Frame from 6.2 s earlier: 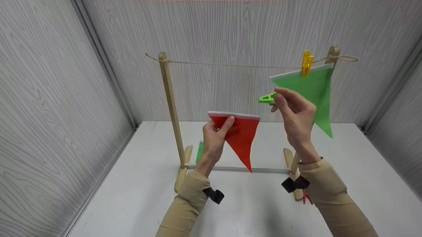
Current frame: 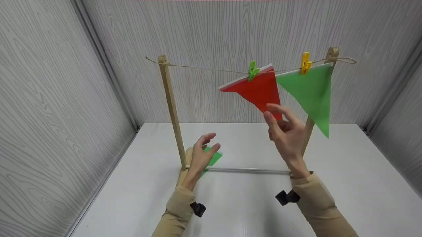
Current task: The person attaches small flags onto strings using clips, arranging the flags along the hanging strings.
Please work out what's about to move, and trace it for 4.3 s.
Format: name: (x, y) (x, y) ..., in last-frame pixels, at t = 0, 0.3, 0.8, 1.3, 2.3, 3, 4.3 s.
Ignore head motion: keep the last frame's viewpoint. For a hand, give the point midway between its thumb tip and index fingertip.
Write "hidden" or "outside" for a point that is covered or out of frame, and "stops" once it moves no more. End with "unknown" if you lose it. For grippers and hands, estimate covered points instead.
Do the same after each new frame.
green triangular flag: (212, 157) (212, 157) (212, 157) (207, 159) (220, 179) (223, 180) (227, 203)
left hand: (215, 136) (211, 161) (215, 177) (215, 180) (227, 194) (222, 184) (219, 187)
right hand: (263, 109) (254, 141) (245, 173) (245, 176) (242, 179) (242, 179) (236, 187)

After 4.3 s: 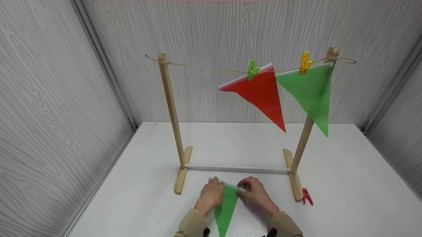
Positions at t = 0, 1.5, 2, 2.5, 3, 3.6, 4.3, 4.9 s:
green triangular flag: (226, 203) (226, 201) (230, 197) (231, 197) (232, 194) (233, 194) (233, 194) (226, 173)
red clothespin: (307, 196) (307, 196) (307, 196) (307, 196) (307, 195) (307, 195) (308, 194) (297, 173)
left hand: (218, 187) (216, 179) (216, 174) (215, 175) (213, 174) (213, 174) (214, 174) (207, 157)
right hand: (235, 187) (239, 184) (246, 179) (287, 180) (302, 191) (300, 196) (306, 195) (298, 167)

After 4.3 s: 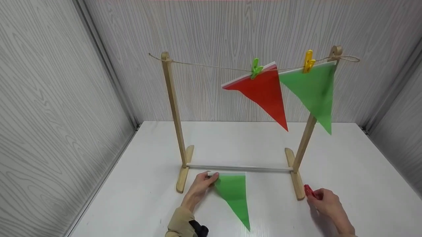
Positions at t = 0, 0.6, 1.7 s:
green triangular flag: (235, 193) (228, 172) (204, 113)
red clothespin: (310, 192) (299, 172) (231, 98)
left hand: (216, 173) (209, 156) (183, 91)
right hand: (308, 193) (300, 166) (235, 91)

